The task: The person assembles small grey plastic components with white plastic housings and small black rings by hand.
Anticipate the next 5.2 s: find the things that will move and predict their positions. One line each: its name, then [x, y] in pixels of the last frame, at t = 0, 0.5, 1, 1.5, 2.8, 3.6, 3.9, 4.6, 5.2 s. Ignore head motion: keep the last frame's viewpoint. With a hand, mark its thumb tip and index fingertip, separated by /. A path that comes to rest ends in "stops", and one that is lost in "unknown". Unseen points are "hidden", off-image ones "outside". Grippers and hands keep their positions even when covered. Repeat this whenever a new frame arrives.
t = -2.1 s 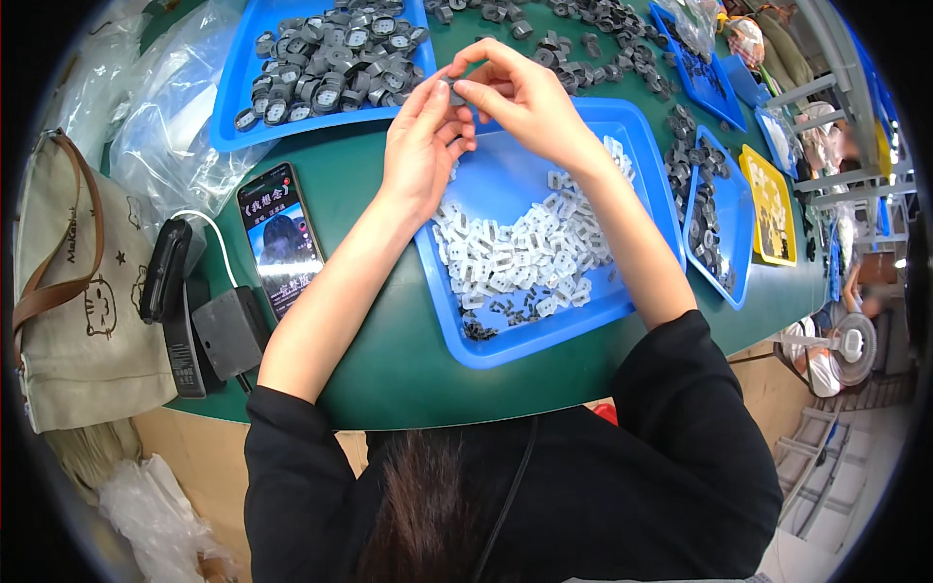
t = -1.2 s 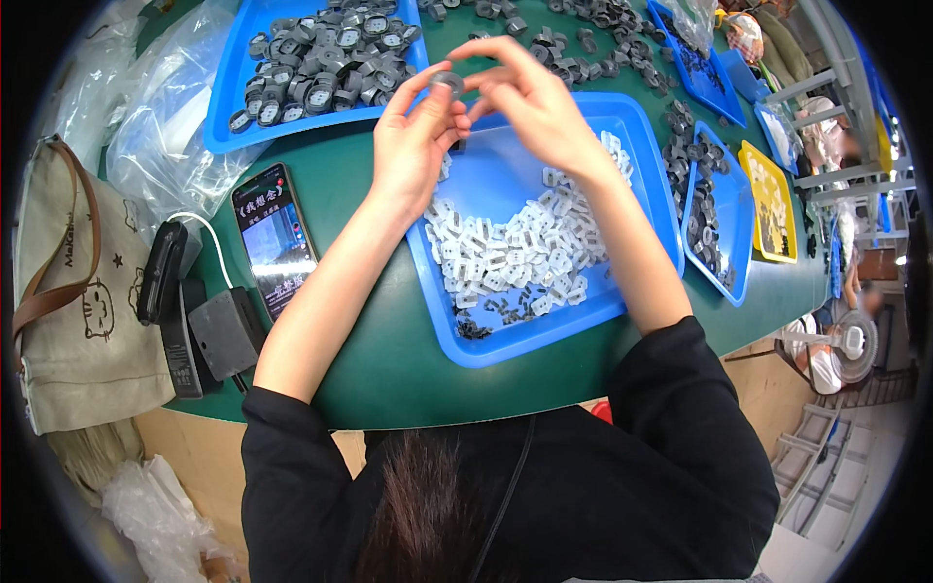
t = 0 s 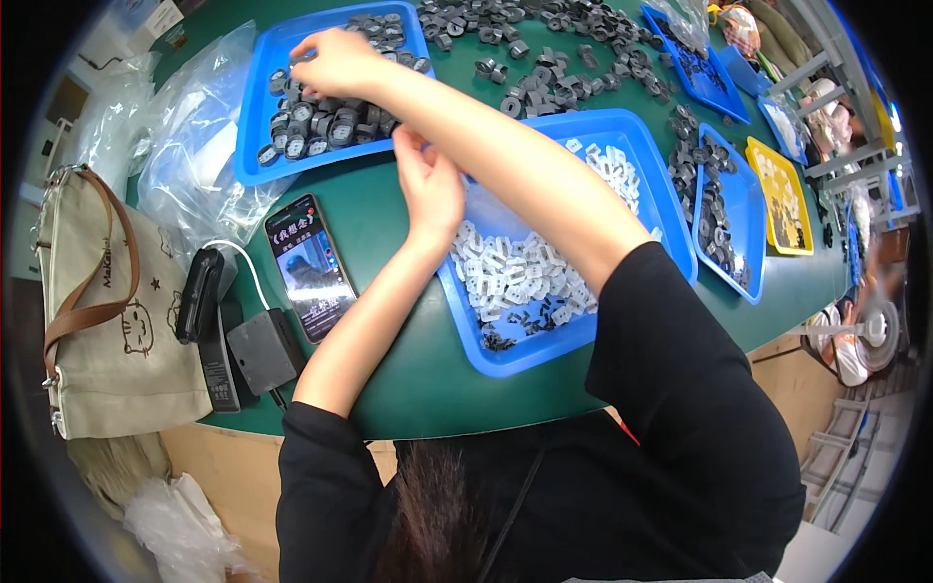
grey round plastic casing: hidden [462, 156] [470, 143] [455, 148] [492, 141] [498, 139] [494, 139] [494, 138] [480, 144]
white plastic insert: hidden hidden hidden hidden hidden [495, 134] [489, 137] [489, 138] [477, 145]
left hand: [456, 142]/[430, 117] [445, 143]/[437, 119] [481, 155]/[470, 125] [469, 153]/[455, 119] [483, 149]/[477, 122] [475, 134]/[492, 122] [474, 135]/[488, 121] [474, 136]/[485, 120] [472, 140]/[479, 128]
right hand: [300, 73]/[298, 58] [478, 165]/[472, 143] [502, 167]/[507, 148] [506, 224]/[505, 213] [512, 149]/[493, 120] [507, 136]/[502, 126] [498, 140]/[500, 130] [503, 141]/[510, 132] [518, 119]/[512, 108]

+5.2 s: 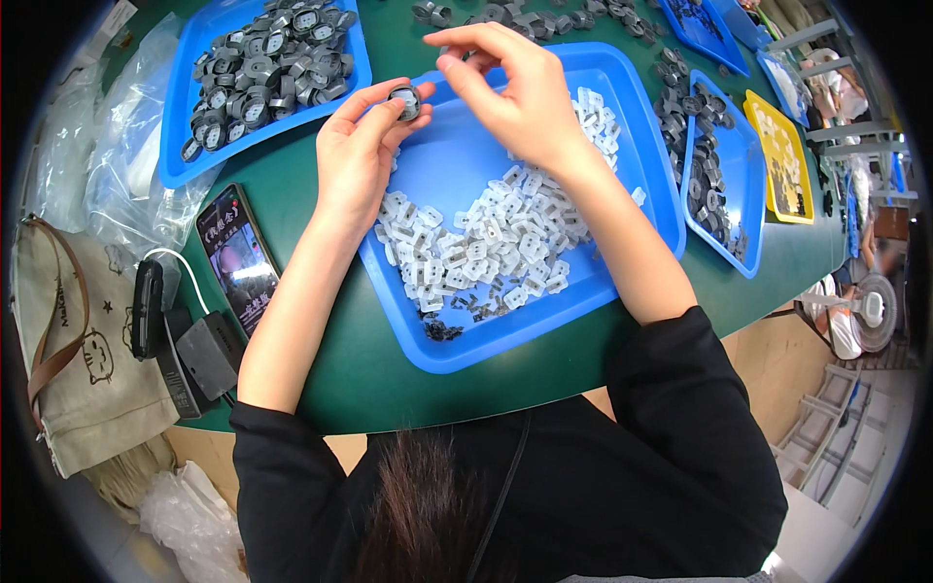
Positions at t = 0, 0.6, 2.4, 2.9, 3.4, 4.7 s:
grey round plastic casing: [405, 102] [405, 108] [433, 85] [419, 89] [427, 53] hidden
left hand: [396, 98]/[409, 82] [404, 107]/[410, 91] [408, 95]/[438, 93] [386, 94]/[416, 92] [367, 78]/[414, 77] [404, 86]/[417, 67]
right hand: [447, 67]/[440, 55] [432, 107]/[422, 86] [434, 106]/[442, 88] [431, 114]/[415, 74] [428, 75]/[417, 38] [446, 62]/[445, 64]

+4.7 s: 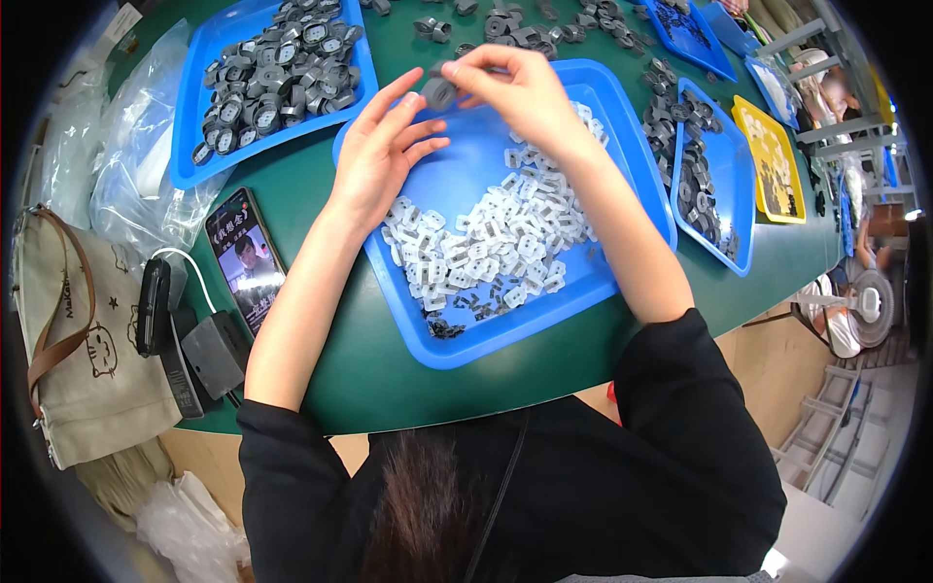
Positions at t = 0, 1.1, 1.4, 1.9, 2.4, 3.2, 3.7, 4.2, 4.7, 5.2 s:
grey round plastic casing: [440, 85] [399, 103] [417, 91] [432, 105] [422, 107] [426, 108] [421, 108] [420, 112] [429, 122] [435, 126]
white plastic insert: hidden [443, 202] [453, 166] [446, 84] [446, 90] [436, 104] [433, 110] [441, 116] [431, 120] [434, 126]
left hand: [410, 94]/[421, 78] [403, 105]/[396, 89] [404, 101]/[409, 73] [408, 100]/[433, 84] [397, 96]/[441, 91] [392, 95]/[438, 103] [386, 91]/[437, 105] [387, 88]/[433, 96] [393, 89]/[445, 104] [404, 90]/[450, 107]
right hand: [449, 73]/[448, 75] [444, 218]/[446, 203] [459, 175]/[451, 168] [459, 90]/[451, 75] [458, 97]/[454, 82] [453, 107]/[448, 88] [458, 119]/[448, 106] [456, 122]/[447, 104] [450, 121]/[443, 105] [443, 119]/[444, 109]

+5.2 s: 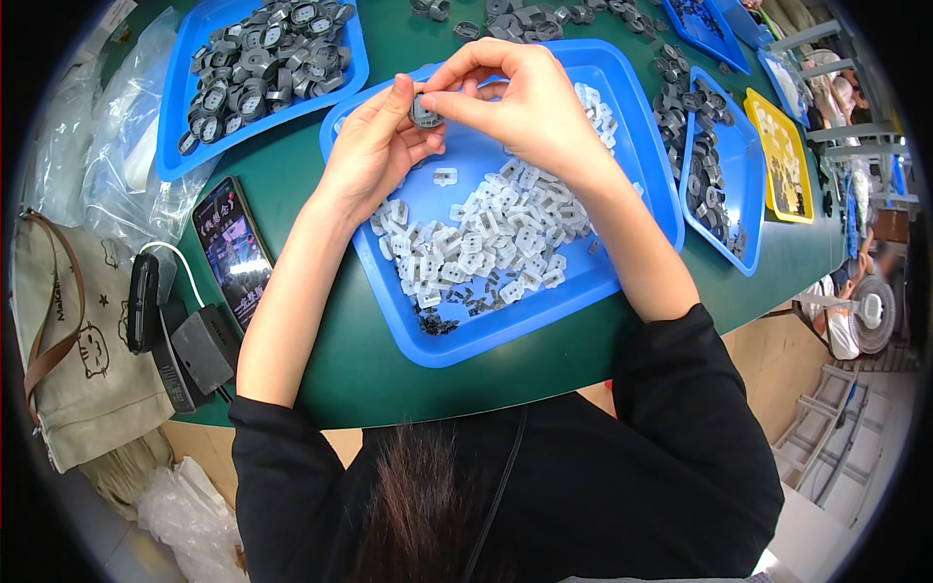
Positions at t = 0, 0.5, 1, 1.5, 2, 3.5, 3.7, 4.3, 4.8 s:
grey round plastic casing: [426, 111] [419, 103] [416, 105] [416, 107] [416, 112] [430, 112] [432, 113] [435, 87] [420, 70]
left hand: [392, 73]/[443, 90] [392, 76]/[439, 85] [403, 96]/[427, 93] [417, 99]/[433, 98] [414, 101]/[434, 102] [415, 110]/[433, 93] [412, 103]/[436, 91] [400, 82]/[440, 87] [382, 75]/[421, 66]
right hand: [434, 104]/[436, 92] [433, 105]/[438, 90] [439, 101]/[439, 88] [443, 108]/[433, 94] [441, 112]/[434, 100] [448, 130]/[426, 95] [447, 126]/[429, 94] [452, 85]/[434, 69] [432, 68]/[416, 54]

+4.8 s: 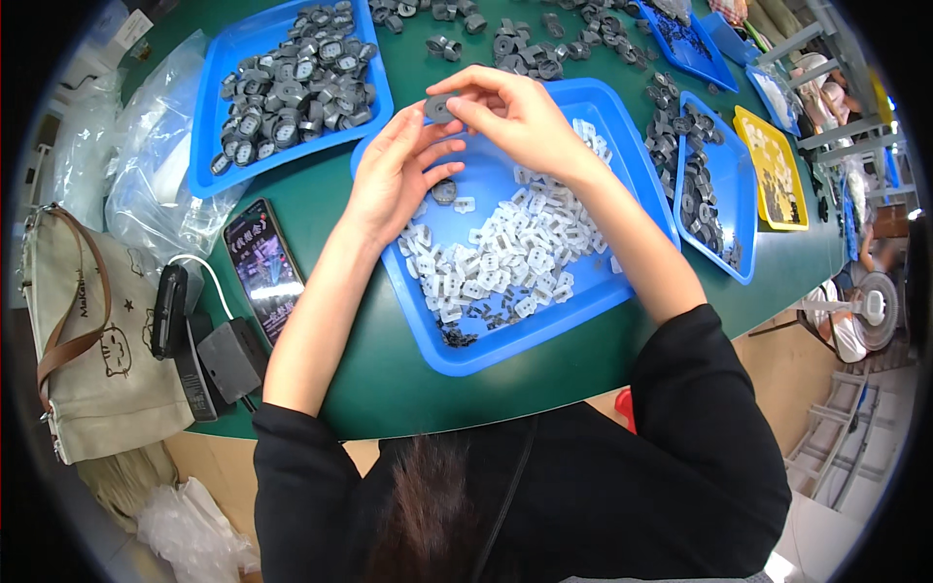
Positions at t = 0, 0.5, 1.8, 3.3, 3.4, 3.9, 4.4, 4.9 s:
grey round plastic casing: hidden hidden [486, 94] [433, 125] [433, 123] [454, 131] [458, 131] [437, 125]
grey round plastic casing: hidden hidden [458, 123] [474, 182] stops
white plastic insert: [464, 204] [464, 204] [464, 204] [467, 109] [467, 110] [454, 123] [454, 128] [437, 123]
left hand: [409, 112]/[441, 104] [373, 109]/[409, 131] [423, 126]/[431, 100] [437, 134]/[432, 105] [439, 134]/[431, 98] [455, 150]/[449, 104] [452, 142]/[451, 108] [430, 126]/[432, 106]
right hand: [453, 107]/[438, 94] [324, 24]/[311, 19] [479, 98]/[477, 96] [478, 102]/[452, 98] [476, 103]/[451, 97] [476, 123]/[462, 105] [468, 129]/[466, 118] [461, 135]/[445, 116]

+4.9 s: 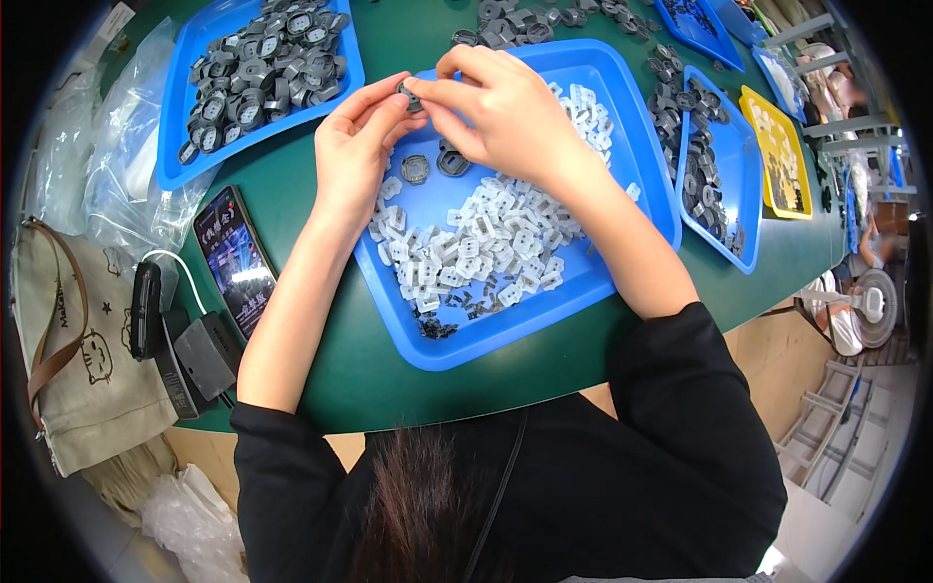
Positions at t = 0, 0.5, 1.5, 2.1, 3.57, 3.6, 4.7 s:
left hand: [403, 98]/[406, 75] [394, 101]/[399, 88] [411, 100]/[414, 91] [416, 109]/[416, 103] [386, 89]/[416, 79] [387, 88]/[417, 78] [468, 145]/[455, 115]
right hand: [436, 106]/[417, 86] [419, 115]/[420, 94] [437, 109]/[431, 95] [431, 123]/[427, 109] [440, 94]/[427, 88] [439, 91]/[425, 87] outside

